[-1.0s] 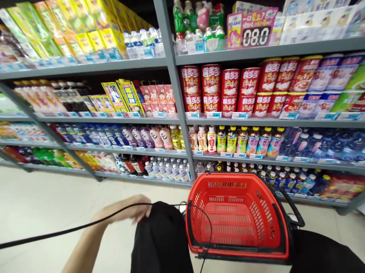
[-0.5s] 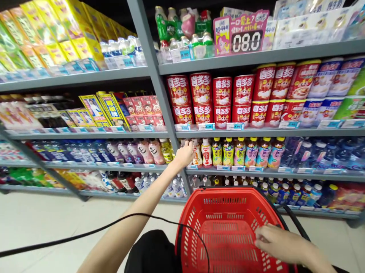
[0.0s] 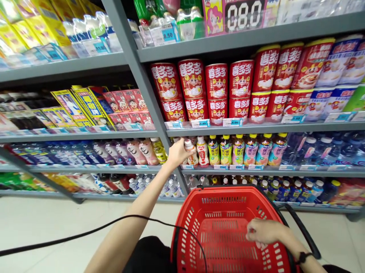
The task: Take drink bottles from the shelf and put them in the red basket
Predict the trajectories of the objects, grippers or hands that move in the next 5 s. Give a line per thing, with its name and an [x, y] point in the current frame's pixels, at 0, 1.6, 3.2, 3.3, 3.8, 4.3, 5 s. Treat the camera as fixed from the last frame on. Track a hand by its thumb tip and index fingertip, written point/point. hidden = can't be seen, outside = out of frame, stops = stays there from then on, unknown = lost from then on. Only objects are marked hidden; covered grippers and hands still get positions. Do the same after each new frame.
white and orange peanut milk bottle: [191, 152] [219, 201] [229, 205] [229, 203] [224, 208] stops
left hand: [193, 151]/[186, 143] [209, 178]/[214, 169] outside [228, 240]/[229, 251] [220, 193]/[220, 185] [221, 195]/[218, 187] [223, 196]/[221, 188]
right hand: [248, 237]/[252, 243] [230, 220]/[221, 214] [233, 224]/[224, 219] [234, 222]/[225, 217] [228, 227]/[221, 219] [228, 228]/[220, 223] [227, 226]/[220, 224]

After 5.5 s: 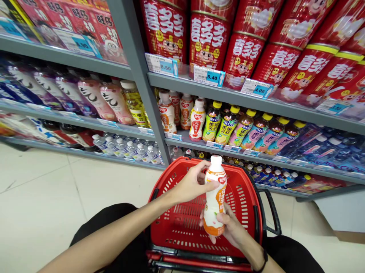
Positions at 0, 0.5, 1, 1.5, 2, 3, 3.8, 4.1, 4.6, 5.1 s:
white and orange peanut milk bottle: [214, 196] [215, 196] [214, 197] [215, 196] [215, 197] [215, 196] [215, 196] [216, 196] [213, 187] [213, 184]
left hand: [219, 185]/[215, 172] [219, 185]/[216, 172] [220, 186]/[216, 173] [219, 185]/[217, 172] [219, 185]/[217, 172] [220, 185]/[218, 172] [219, 183]/[218, 172] [219, 184]/[219, 172] [213, 177]/[214, 167] unknown
right hand: [216, 215]/[207, 207] [215, 216]/[207, 207] [215, 216]/[206, 208] [214, 216]/[207, 208] [214, 215]/[206, 206] [214, 216]/[207, 208] [215, 213]/[207, 207] [226, 194]/[207, 205] [222, 199]/[217, 188] [227, 196]/[214, 189]

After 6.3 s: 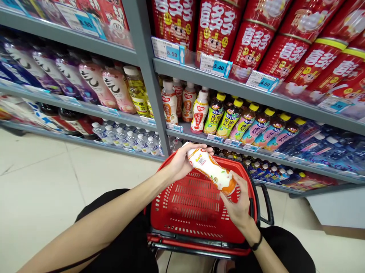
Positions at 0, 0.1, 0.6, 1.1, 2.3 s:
left hand: [199, 146]/[206, 147] [197, 145]/[205, 146] [195, 141]/[207, 143] [201, 142]/[209, 146] [198, 140]/[213, 148]
right hand: [222, 192]/[232, 177] [219, 191]/[232, 174] [226, 183]/[209, 190] [229, 185]/[223, 217] [235, 188]/[244, 182]

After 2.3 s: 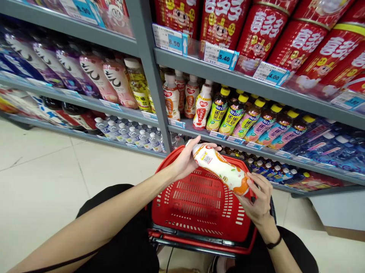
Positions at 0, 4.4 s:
white and orange peanut milk bottle: [220, 168] [185, 175]
white and orange peanut milk bottle: [172, 98] [181, 98]
left hand: [201, 136]/[216, 145] [188, 99]/[177, 88]
right hand: [238, 186]/[248, 180] [232, 197]/[233, 198]

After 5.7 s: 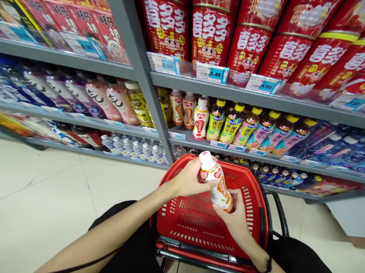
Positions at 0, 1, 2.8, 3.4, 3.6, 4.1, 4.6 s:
white and orange peanut milk bottle: [216, 182] [209, 195] [215, 189] [213, 177] [213, 176] [206, 181] [210, 176]
left hand: [216, 182]/[216, 164] [213, 180]/[216, 163] [201, 152]/[215, 163] [201, 151]/[208, 153] [198, 148]/[208, 153] [182, 144]/[206, 149] [183, 144]/[207, 148]
right hand: [214, 203]/[226, 195] [217, 222]/[207, 207] [228, 201]/[210, 210] [236, 195]/[216, 199] [230, 201]/[226, 185] [224, 211]/[232, 198] [224, 208]/[227, 188]

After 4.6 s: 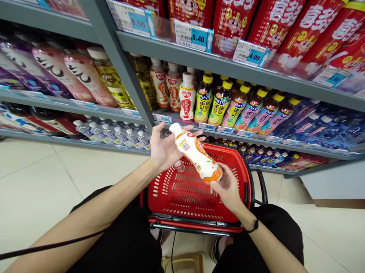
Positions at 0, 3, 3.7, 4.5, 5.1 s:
white and orange peanut milk bottle: [197, 155] [189, 167] stops
white and orange peanut milk bottle: [175, 89] [175, 89] [172, 95] [168, 95] [197, 154]
left hand: [166, 122]/[192, 128] [192, 141]/[188, 143] [174, 85]/[168, 75] [173, 100]/[162, 89] [192, 135]/[192, 136]
right hand: [210, 182]/[214, 166] [218, 193]/[217, 192] unknown

